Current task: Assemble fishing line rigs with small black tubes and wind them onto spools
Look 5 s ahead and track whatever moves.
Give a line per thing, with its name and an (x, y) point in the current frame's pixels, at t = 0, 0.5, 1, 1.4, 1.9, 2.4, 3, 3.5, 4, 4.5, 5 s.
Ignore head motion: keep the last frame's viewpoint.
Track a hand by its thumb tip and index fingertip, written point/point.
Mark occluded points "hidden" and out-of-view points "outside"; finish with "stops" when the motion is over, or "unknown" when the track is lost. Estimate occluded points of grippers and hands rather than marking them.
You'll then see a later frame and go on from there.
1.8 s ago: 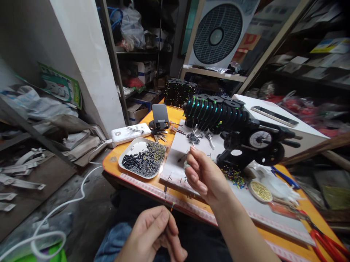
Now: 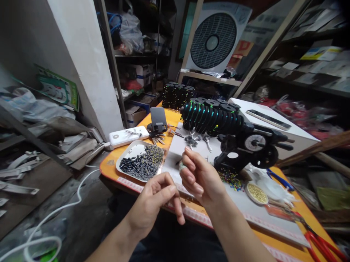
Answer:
fishing line rig with small black tubes: (179, 189) (177, 205) (185, 173) (185, 174) (193, 181) (181, 230) (179, 237) (186, 178) (167, 236) (174, 210) (174, 213)
left hand: (181, 186)/(176, 196) (177, 198)/(178, 210) (167, 191)/(174, 189) (166, 214)/(166, 183) (194, 189)/(198, 209) (182, 211)/(194, 244) (181, 210)/(198, 223) (187, 178)/(190, 191) (179, 197)/(185, 218) (171, 209)/(179, 231) (170, 213)/(179, 234)
right hand: (185, 148)/(191, 168) (187, 146)/(193, 166) (190, 145)/(186, 141) (185, 140)/(187, 156) (201, 151)/(205, 172) (194, 155)/(201, 174) (194, 155)/(191, 170) (192, 154)/(187, 167) (191, 151)/(198, 170) (191, 154)/(197, 171) (192, 154)/(198, 172)

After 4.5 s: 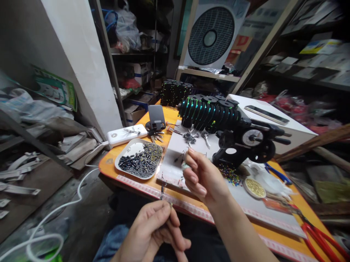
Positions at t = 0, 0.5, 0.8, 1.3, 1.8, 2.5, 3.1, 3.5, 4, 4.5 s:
fishing line rig with small black tubes: (172, 205) (172, 208) (172, 209) (186, 159) (191, 171) (177, 219) (169, 202) (170, 207) stops
left hand: (170, 204)/(177, 225) (168, 208)/(177, 228) (170, 211)/(177, 234) (171, 187)/(176, 171) (189, 167)/(190, 177) (182, 196)/(183, 211) (171, 199)/(173, 208) (171, 202)/(170, 215) (172, 201)/(167, 212) (172, 209)/(175, 223)
right hand: (188, 150)/(194, 167) (189, 150)/(195, 167) (190, 149)/(196, 166) (194, 142)/(202, 164) (196, 139)/(206, 162) (190, 147)/(197, 165) (179, 169)/(171, 177) (171, 202)/(171, 206) (171, 198)/(169, 205) (175, 193)/(174, 200)

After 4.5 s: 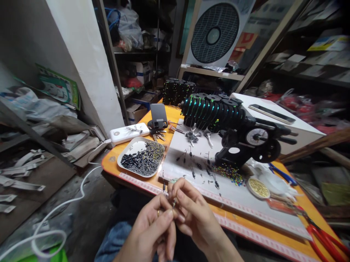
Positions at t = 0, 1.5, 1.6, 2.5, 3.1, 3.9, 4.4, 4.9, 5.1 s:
fishing line rig with small black tubes: (174, 205) (174, 194) stops
fishing line rig with small black tubes: hidden (187, 154) (187, 156) (190, 193) (193, 192) (192, 183) (191, 189) (180, 208) (181, 207)
right hand: (177, 191)/(176, 197) (186, 137)/(187, 145) (191, 137)/(190, 151) (196, 156)/(201, 176) (200, 160)/(199, 174) (198, 160)/(185, 168) (197, 155)/(198, 173) (192, 157)/(196, 176) (194, 157)/(200, 175)

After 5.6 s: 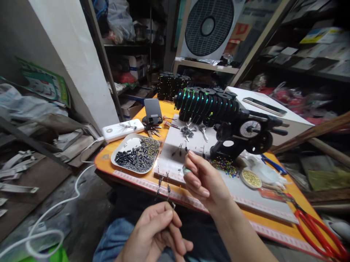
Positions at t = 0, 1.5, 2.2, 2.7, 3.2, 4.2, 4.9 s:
fishing line rig with small black tubes: (173, 206) (169, 222) (170, 224) (174, 216) (170, 224) (175, 205) (173, 207)
left hand: (170, 209)/(177, 224) (169, 230)/(179, 237) (179, 174)/(190, 185) (182, 181)/(185, 200) (175, 193)/(185, 215) (171, 206)/(178, 227) (172, 208)/(179, 230)
right hand: (188, 152)/(194, 171) (172, 210)/(171, 214) (180, 213)/(179, 226) (190, 146)/(194, 169) (192, 146)/(198, 167) (191, 147)/(195, 168) (188, 147)/(187, 168)

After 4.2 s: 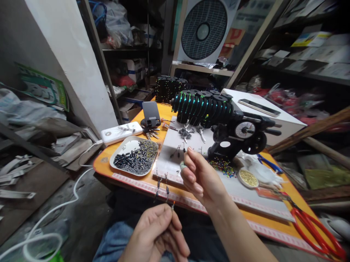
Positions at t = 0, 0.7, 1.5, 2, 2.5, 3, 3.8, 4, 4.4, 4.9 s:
fishing line rig with small black tubes: hidden hidden (186, 150) (192, 176) (188, 175) (186, 165) (180, 188) (181, 195) (177, 215) (179, 219)
left hand: (170, 207)/(176, 228) (170, 209)/(177, 230) (164, 195)/(166, 179) (187, 196)/(194, 228) (182, 201)/(203, 215) (188, 164)/(195, 172) (182, 186)/(192, 201) (179, 189)/(190, 210) (179, 197)/(189, 219) (178, 200)/(188, 222)
right hand: (187, 148)/(192, 169) (185, 149)/(185, 169) (191, 141)/(188, 157) (196, 152)/(200, 171) (193, 153)/(193, 170) (188, 156)/(174, 158) (193, 145)/(199, 164) stops

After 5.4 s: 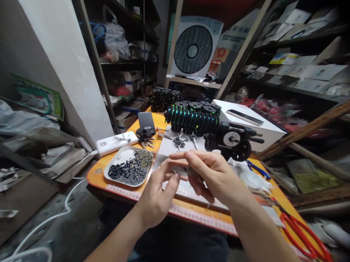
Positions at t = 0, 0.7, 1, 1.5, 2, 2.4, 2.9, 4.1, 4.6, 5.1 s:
fishing line rig with small black tubes: (182, 172) (168, 219) (169, 222) (167, 213) (164, 218) (165, 219) (166, 221) hidden hidden hidden
fishing line rig with small black tubes: hidden hidden hidden hidden hidden hidden hidden (181, 146) (201, 161) (188, 189)
left hand: (181, 171)/(190, 163) (180, 190)/(181, 204) (180, 195)/(184, 208) (170, 203)/(180, 204) (165, 221)/(173, 226) (164, 224)/(167, 234) (167, 226)/(174, 222) (173, 190)/(173, 203) (176, 194)/(170, 171) (188, 189)/(196, 212)
right hand: (185, 153)/(169, 158) (183, 152)/(188, 169) (183, 152)/(187, 168) (176, 178)/(168, 189) (165, 209)/(164, 210) (167, 205)/(167, 212) (171, 204)/(168, 209) (181, 140)/(178, 134) (198, 149)/(194, 164) (191, 159)/(193, 178)

